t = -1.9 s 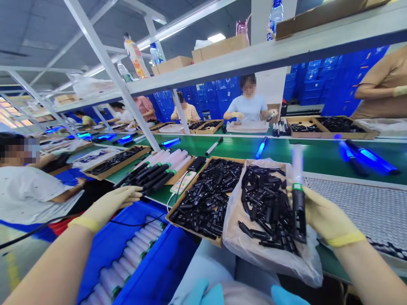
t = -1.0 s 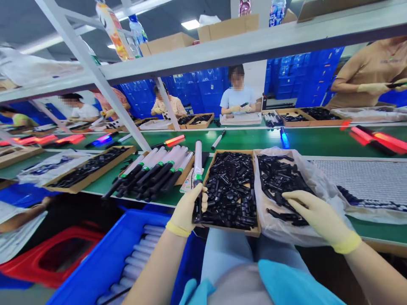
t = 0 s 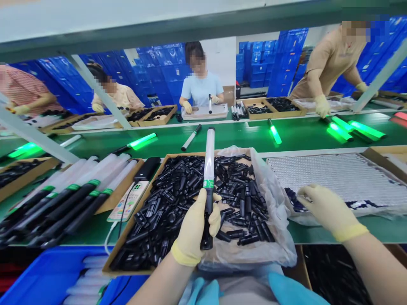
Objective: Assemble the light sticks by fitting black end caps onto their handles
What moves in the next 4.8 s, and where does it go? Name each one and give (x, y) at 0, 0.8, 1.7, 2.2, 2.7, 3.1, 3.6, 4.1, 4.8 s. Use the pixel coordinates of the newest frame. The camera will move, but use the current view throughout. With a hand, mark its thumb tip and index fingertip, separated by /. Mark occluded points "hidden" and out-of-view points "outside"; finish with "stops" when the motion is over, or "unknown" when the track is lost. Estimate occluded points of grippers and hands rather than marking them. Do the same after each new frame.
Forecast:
light stick with black handle: (209, 186) (194, 193) (188, 195) (193, 193) (202, 199) (208, 204) (202, 203) (201, 203) (198, 197)
small blue battery: (306, 198) (239, 221) (188, 233) (192, 223) (200, 232) hidden hidden hidden hidden
small blue battery: hidden hidden hidden hidden (297, 192) (206, 239) (191, 238) (197, 241) (188, 225)
left hand: (205, 189)/(220, 200) (189, 201)/(205, 202) (182, 207)/(203, 203) (191, 199)/(205, 198) (201, 204)/(213, 206) (209, 211)/(214, 211) (201, 208)/(210, 213) (198, 210)/(208, 210) (197, 202)/(199, 214)
right hand: (299, 195)/(301, 197) (248, 225)/(248, 217) (196, 244)/(192, 237) (276, 199)/(274, 195) (298, 190)/(299, 192) (203, 233)/(203, 233) (198, 265)/(189, 247) (206, 260)/(193, 244) (295, 199)/(295, 203)

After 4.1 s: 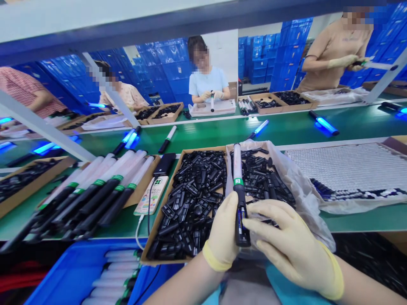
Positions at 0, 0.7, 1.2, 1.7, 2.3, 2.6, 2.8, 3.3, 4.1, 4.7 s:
light stick with black handle: (238, 188) (232, 183) (218, 181) (202, 192) (187, 202) (184, 202) (182, 201) (153, 202) (187, 199) (149, 198)
small blue battery: (240, 222) (228, 209) (214, 208) (196, 220) (188, 240) hidden hidden hidden hidden hidden
small blue battery: hidden hidden (313, 180) (277, 196) (206, 225) (191, 231) (189, 233) (161, 233) (193, 236) (159, 228)
left hand: (238, 193)/(244, 194) (233, 187)/(235, 198) (216, 186)/(223, 195) (199, 196)/(204, 209) (185, 207)/(196, 220) (187, 207)/(196, 210) (183, 207)/(192, 208) (153, 206)/(165, 215) (184, 206)/(196, 217) (148, 205)/(157, 207)
right hand: (258, 237)/(242, 224) (320, 186)/(320, 190) (314, 188)/(317, 192) (285, 199)/(282, 194) (203, 228)/(204, 218) (193, 233)/(191, 229) (187, 239)/(190, 232) (211, 214)/(209, 219) (205, 219)/(203, 208) (205, 217)/(200, 218)

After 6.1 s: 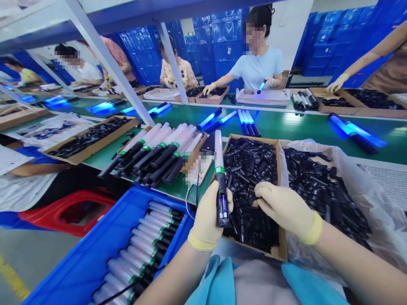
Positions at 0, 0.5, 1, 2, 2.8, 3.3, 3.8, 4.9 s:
light stick with black handle: (220, 175) (243, 177) (261, 181) hidden outside outside stops
small blue battery: (225, 207) (244, 212) hidden hidden hidden hidden hidden hidden
black plastic handle cap: hidden (254, 212) (258, 212) (261, 185) hidden hidden hidden hidden
left hand: (220, 180)/(227, 187) (240, 183)/(248, 198) (250, 183)/(258, 184) (261, 174)/(263, 166) unknown
right hand: (259, 199)/(259, 200) (264, 219)/(259, 218) (263, 213)/(254, 202) (262, 199)/(263, 194) unknown

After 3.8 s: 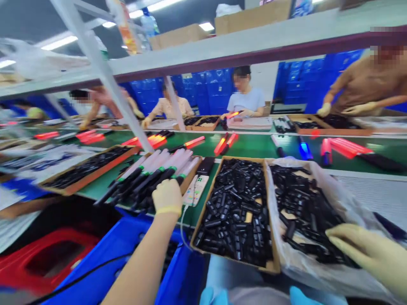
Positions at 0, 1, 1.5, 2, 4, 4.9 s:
light stick with black handle: hidden (298, 189) (302, 191) (289, 193) hidden (285, 197)
small blue battery: hidden hidden (318, 229) (294, 220) hidden hidden
small blue battery: hidden hidden hidden hidden (295, 228) (284, 228)
left hand: (179, 187)/(176, 187) (293, 197)/(300, 213) (302, 198)/(304, 214) (288, 204)/(290, 207) unknown

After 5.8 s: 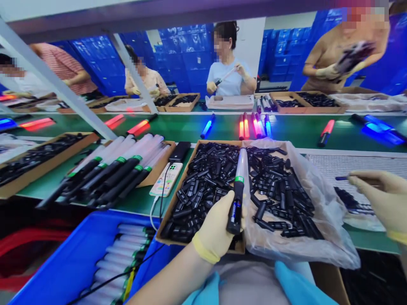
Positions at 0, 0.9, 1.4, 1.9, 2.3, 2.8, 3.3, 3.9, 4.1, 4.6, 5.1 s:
light stick with black handle: (239, 185) (206, 190) (202, 192) (168, 185) (142, 188) (195, 186) (208, 186) (184, 175) (175, 175) (196, 187) (208, 186)
small blue battery: (233, 212) (197, 225) hidden hidden hidden hidden hidden hidden hidden hidden hidden
small blue battery: (342, 178) (200, 223) (199, 221) (166, 219) (147, 218) (190, 222) (205, 223) (187, 201) (178, 203) (193, 221) (203, 224)
black plastic handle cap: hidden hidden hidden hidden hidden (210, 202) (218, 227) hidden hidden hidden hidden
black plastic handle cap: hidden hidden hidden hidden hidden hidden hidden hidden hidden (214, 207) (216, 221)
left hand: (234, 192)/(246, 200) (196, 198)/(207, 204) (192, 201)/(203, 209) (157, 197)/(172, 198) (136, 200)/(149, 198) (182, 199)/(198, 203) (196, 199)/(214, 201) (179, 184)/(191, 183) (169, 186)/(183, 183) (185, 199)/(200, 199) (197, 199)/(210, 207)
right hand: (342, 180)/(341, 181) (209, 225)/(198, 214) (204, 217)/(200, 213) (199, 213)/(188, 202) (183, 219)/(180, 220) (207, 199)/(207, 189) (223, 223)/(217, 223) (223, 232)/(221, 236) (206, 237)/(208, 234) (219, 210)/(213, 205) (226, 220)/(215, 213)

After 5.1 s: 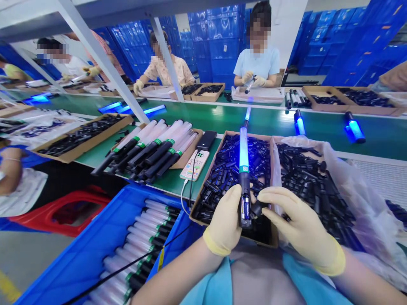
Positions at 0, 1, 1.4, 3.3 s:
light stick with black handle: (244, 174) (250, 170) (238, 160) (308, 112)
black plastic handle cap: (258, 208) (252, 206) (249, 199) hidden
left hand: (241, 184)/(253, 194) (244, 184)/(260, 187) (252, 175)/(254, 172) (254, 170)/(251, 168)
right hand: (267, 209)/(258, 200) (254, 206)/(251, 185) (254, 203)/(257, 184) (384, 216)/(377, 214)

